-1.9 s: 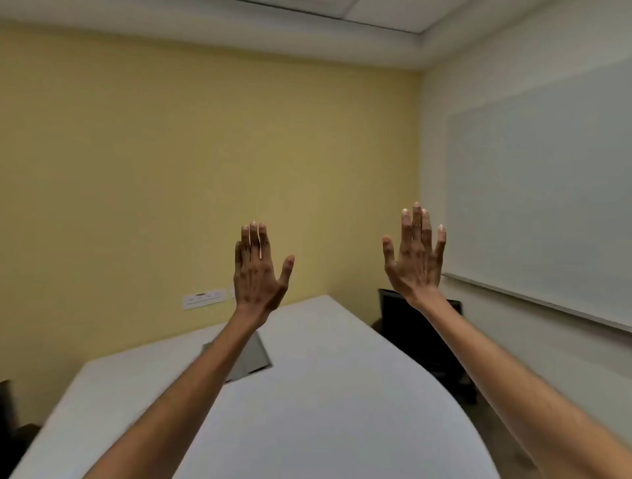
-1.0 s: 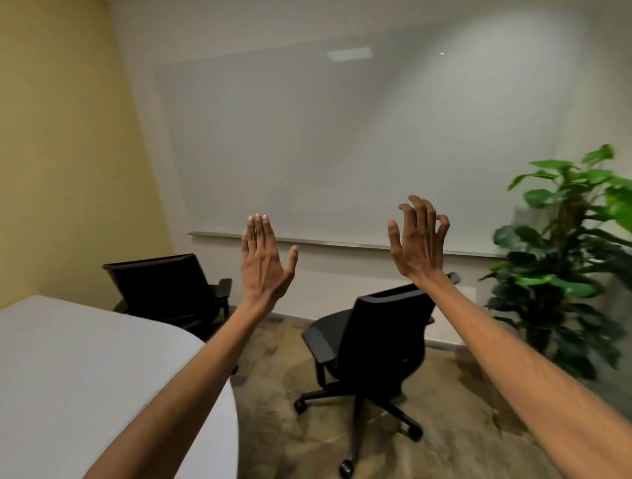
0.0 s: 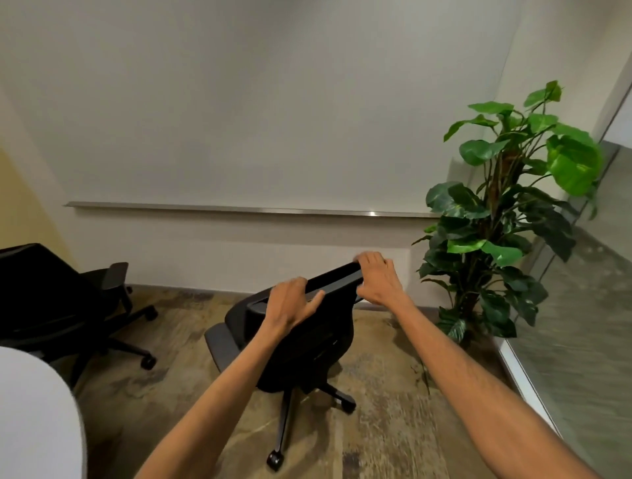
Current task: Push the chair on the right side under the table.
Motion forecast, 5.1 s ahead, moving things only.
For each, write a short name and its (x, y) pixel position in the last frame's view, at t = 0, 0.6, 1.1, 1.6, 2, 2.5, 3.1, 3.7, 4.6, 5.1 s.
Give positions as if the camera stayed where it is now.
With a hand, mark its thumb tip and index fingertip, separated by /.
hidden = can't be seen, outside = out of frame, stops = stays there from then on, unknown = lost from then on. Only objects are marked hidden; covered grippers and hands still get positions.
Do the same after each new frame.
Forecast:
black office chair: (296, 341) (307, 334) (309, 337) (277, 346) (245, 358) (214, 372) (184, 383) (152, 394) (143, 384) (142, 375)
left hand: (322, 290)/(303, 292) (282, 311)/(276, 313) (297, 322)/(292, 325) (274, 335)/(268, 341) (246, 347)/(241, 353) (220, 359)/(219, 359) (181, 378)/(179, 382) (129, 398)/(129, 410) (121, 382)/(112, 395) (122, 389)/(119, 401)
right hand: (362, 287)/(356, 260) (337, 279)/(347, 282) (343, 282)/(343, 280) (310, 283)/(311, 280) (268, 288)/(262, 288) (221, 297)/(215, 298) (176, 311)/(170, 315) (135, 324)/(132, 328) (109, 321)/(105, 327) (113, 324)/(111, 326)

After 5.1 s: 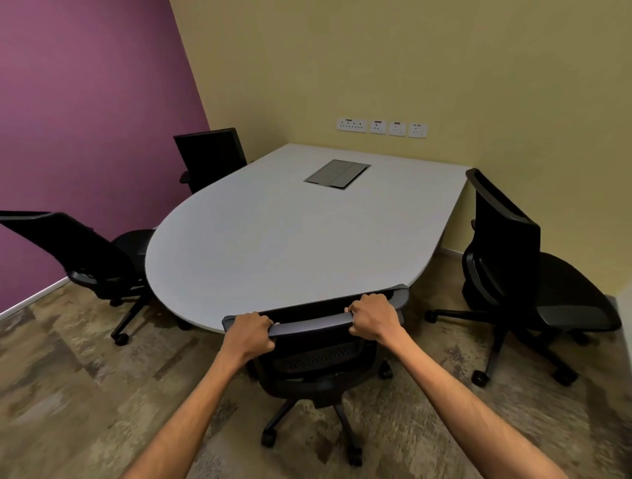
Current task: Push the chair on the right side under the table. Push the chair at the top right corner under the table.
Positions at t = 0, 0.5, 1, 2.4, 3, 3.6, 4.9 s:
black office chair: (314, 358) (311, 363) (337, 344) stops
black office chair: (509, 267) (509, 267) (509, 267) (525, 266) (519, 268) (530, 279) (507, 250)
left hand: (267, 338)/(263, 338) (318, 336)/(300, 311) (389, 235)/(376, 214) (483, 195)/(481, 174) (487, 205)/(489, 190) (519, 225)/(511, 226) (516, 228)/(507, 230)
right hand: (350, 319)/(356, 318) (357, 319)/(373, 299) (489, 244)/(507, 233) (504, 205)/(516, 196) (543, 234)/(542, 234) (619, 257)/(624, 261) (582, 218)/(584, 217)

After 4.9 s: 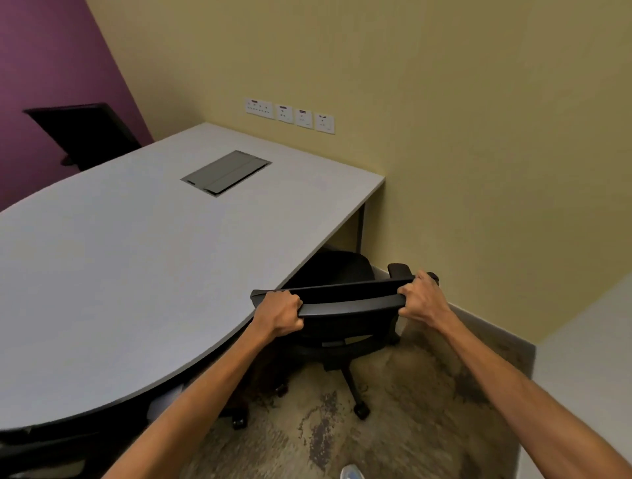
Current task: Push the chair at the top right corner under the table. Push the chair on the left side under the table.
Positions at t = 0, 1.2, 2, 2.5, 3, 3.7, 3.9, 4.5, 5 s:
black office chair: (341, 318) (347, 246) (348, 234) (310, 223) stops
left hand: (298, 316)/(292, 315) (344, 235)/(337, 240) (368, 213)/(344, 215) (311, 259)/(268, 267) outside unknown
right hand: (404, 306)/(409, 304) (392, 197)/(394, 193) (381, 196)/(370, 187) (326, 205)/(313, 191) (191, 295)/(164, 267) outside outside unknown

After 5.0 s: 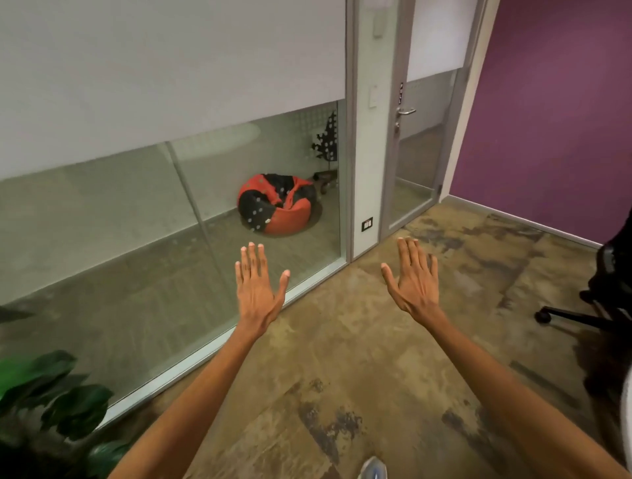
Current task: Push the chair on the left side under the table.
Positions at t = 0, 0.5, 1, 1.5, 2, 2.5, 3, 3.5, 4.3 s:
black office chair: (614, 277) (614, 277) (614, 277) (614, 277) (614, 277) outside outside outside outside
left hand: (284, 271)/(257, 247) (351, 187)/(337, 173) (408, 147)/(397, 139) (466, 134)/(460, 123) (558, 121)/(556, 111) outside outside outside outside
right hand: (386, 263)/(404, 240) (430, 189)/(446, 174) (474, 154)/(492, 144) (525, 135)/(546, 127) (614, 131)/outside outside outside outside outside

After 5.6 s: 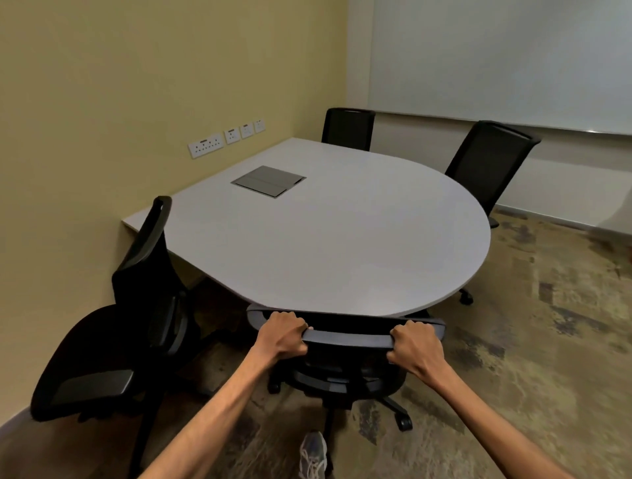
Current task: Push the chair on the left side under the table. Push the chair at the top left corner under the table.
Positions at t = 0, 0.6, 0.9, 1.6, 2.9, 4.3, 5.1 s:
black office chair: (344, 360) (352, 333) (350, 336) (332, 333) stops
black office chair: (138, 316) (138, 316) (138, 316) (138, 316) (136, 316) (130, 346) (139, 307)
left hand: (307, 329)/(297, 334) (314, 298)/(307, 299) (322, 304)/(306, 296) (223, 269)/(191, 249) (153, 246)/(140, 252) (5, 331)/outside (19, 277)/(33, 274)
right hand: (398, 354)/(406, 352) (400, 310)/(405, 309) (387, 313)/(394, 312) (296, 253)/(309, 229) (167, 228)/(150, 213) (76, 312)/(88, 309) (66, 277)/(79, 276)

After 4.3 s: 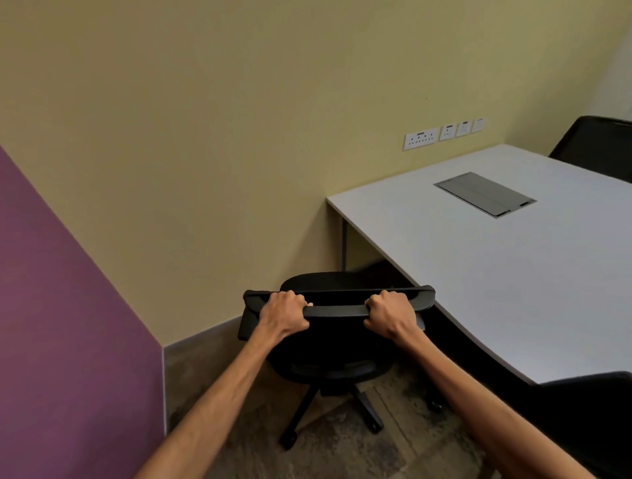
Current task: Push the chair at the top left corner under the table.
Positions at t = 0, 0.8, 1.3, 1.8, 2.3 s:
black office chair: (334, 334) (329, 281) (332, 254) (336, 237) (351, 228)
left hand: (308, 309)/(297, 313) (298, 247)/(303, 246) (303, 218)/(309, 217) (314, 200)/(320, 200) (333, 191)/(335, 191)
right hand: (369, 316)/(375, 315) (342, 264)/(351, 266) (333, 234)/(337, 239) (335, 217)/(334, 219) (353, 209)/(352, 209)

